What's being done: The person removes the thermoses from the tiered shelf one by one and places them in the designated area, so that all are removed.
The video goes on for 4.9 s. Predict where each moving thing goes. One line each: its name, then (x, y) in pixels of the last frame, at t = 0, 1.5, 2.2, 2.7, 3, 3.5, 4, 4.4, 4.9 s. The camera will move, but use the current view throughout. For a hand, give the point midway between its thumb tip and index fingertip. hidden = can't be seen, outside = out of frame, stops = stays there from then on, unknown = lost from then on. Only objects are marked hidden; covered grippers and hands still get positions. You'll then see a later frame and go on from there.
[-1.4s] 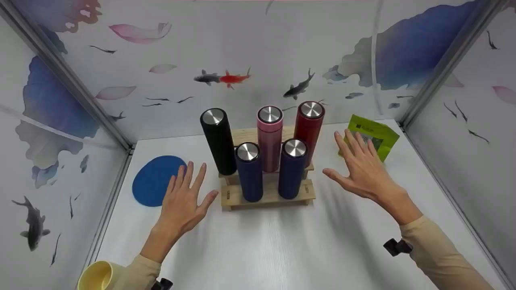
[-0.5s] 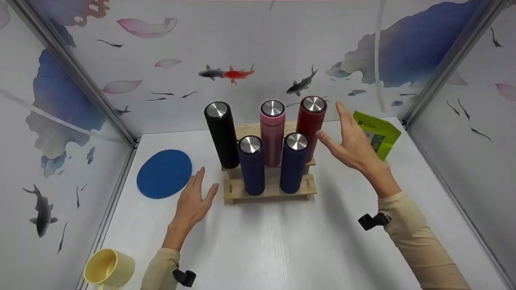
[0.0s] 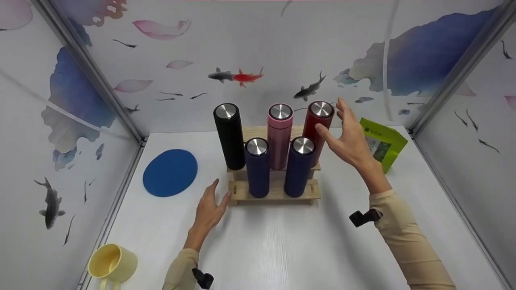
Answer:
red thermos: (315, 130) (316, 131) (327, 132) (345, 132) (358, 134) (376, 141) (391, 146) (408, 150) (419, 159)
right hand: (331, 114) (323, 113) (336, 111) (357, 109) (373, 112) (392, 119) (411, 127) (427, 132) (443, 140)

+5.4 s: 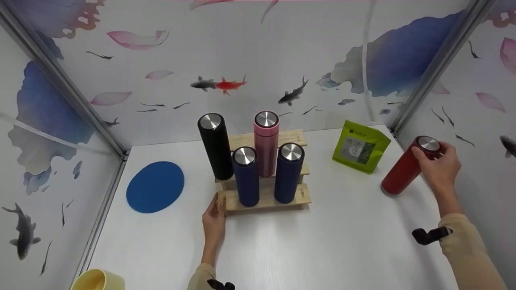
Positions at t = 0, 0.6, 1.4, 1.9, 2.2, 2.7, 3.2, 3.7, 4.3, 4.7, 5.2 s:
right hand: (429, 146) (429, 152) (433, 136) (414, 128) (399, 127) (370, 129) (341, 134) (316, 134) (289, 132) (276, 128) (268, 124)

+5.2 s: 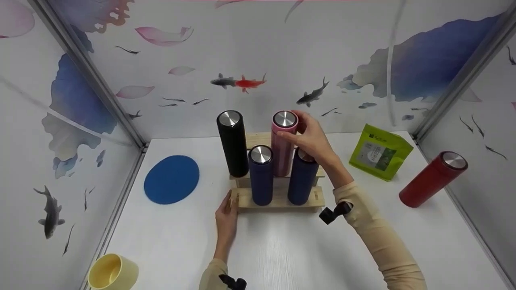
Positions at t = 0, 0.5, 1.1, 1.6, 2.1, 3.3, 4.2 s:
pink thermos: (283, 143) (286, 143) (305, 135) (326, 131) (343, 133) (380, 147) (391, 164)
right hand: (286, 124) (291, 125) (315, 119) (337, 111) (358, 110) (397, 123) (405, 142)

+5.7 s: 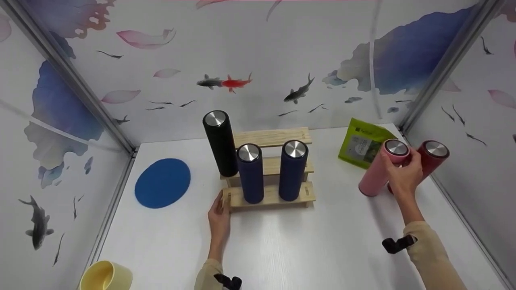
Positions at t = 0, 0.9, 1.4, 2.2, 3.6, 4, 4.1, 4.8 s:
right hand: (397, 150) (400, 135) (385, 130) (349, 129) (275, 127) (258, 128) (252, 128) (228, 125)

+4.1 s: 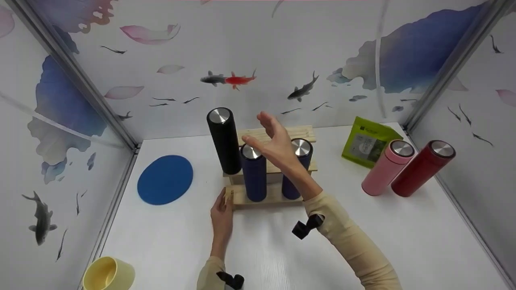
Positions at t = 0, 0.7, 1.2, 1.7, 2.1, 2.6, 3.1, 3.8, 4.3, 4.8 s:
black thermos: (225, 141) (225, 141) (225, 142) (228, 141) (232, 137) (249, 124) (268, 121) (301, 111) (323, 113) (338, 121)
right hand: (256, 126) (232, 122) (225, 121) (225, 121) (233, 115) (254, 103) (274, 94) (309, 84) (331, 84) (348, 92)

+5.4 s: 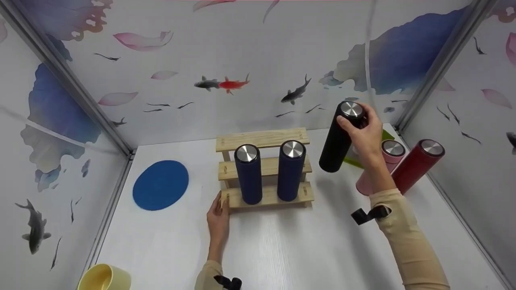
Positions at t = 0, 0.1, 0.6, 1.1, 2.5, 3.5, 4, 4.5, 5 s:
black thermos: (339, 138) (340, 141) (347, 155) (345, 165) stops
right hand: (350, 112) (351, 115) (358, 131) (357, 144) (358, 138) (319, 142) (299, 150) (293, 154) (298, 159)

